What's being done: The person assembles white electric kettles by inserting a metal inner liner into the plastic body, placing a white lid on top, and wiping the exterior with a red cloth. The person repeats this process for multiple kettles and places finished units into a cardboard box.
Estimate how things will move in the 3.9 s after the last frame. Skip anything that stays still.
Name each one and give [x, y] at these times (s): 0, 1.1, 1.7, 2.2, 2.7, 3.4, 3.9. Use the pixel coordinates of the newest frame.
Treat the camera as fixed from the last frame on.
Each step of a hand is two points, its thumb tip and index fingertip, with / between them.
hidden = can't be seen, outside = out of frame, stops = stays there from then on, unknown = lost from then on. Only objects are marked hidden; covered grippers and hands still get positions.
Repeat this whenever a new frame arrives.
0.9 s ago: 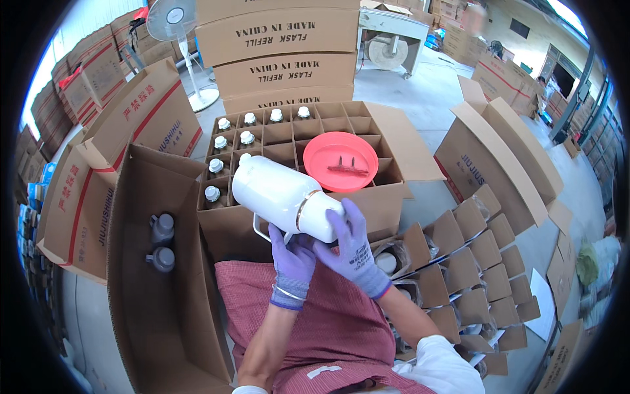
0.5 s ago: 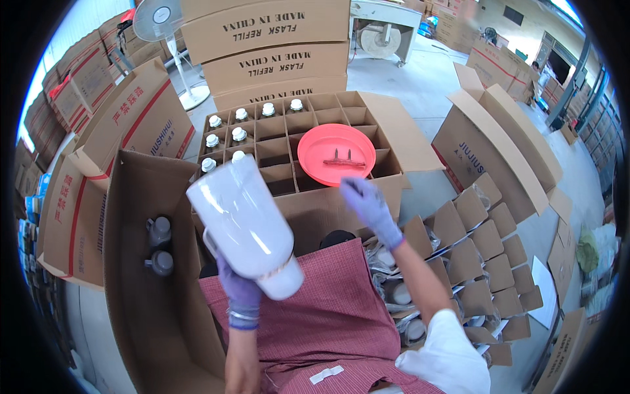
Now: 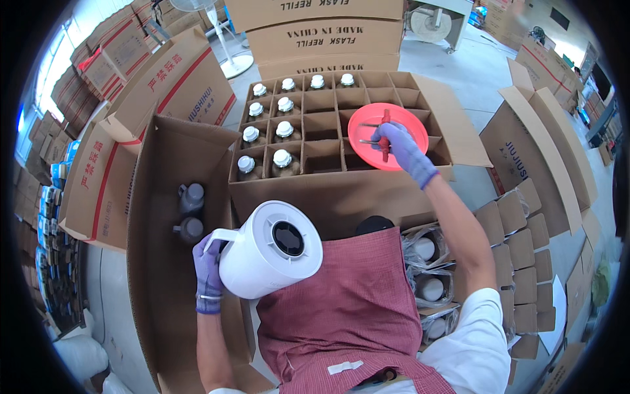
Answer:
white kettle: [270, 252] [302, 259] [331, 300] [331, 300] [331, 300] [331, 300] [454, 250]
red two-pronged tool: [384, 138] [387, 127] [401, 151] [401, 151] [401, 151] [401, 151] hidden
clear plastic bag: hidden [397, 256] [373, 231] [364, 213] [340, 213] [378, 281] [516, 247]
left hand: [221, 236]/[231, 234] [251, 274]/[259, 256] [271, 261]/[276, 254] [326, 218]/[331, 197] [266, 197]/[278, 188] [293, 316]/[298, 298] [423, 262]/[417, 229]
right hand: [376, 134]/[374, 140] [382, 132]/[388, 129] [362, 250]/[362, 235] [376, 232]/[391, 204] [355, 247]/[348, 219] [360, 342]/[358, 332] [424, 293]/[443, 269]

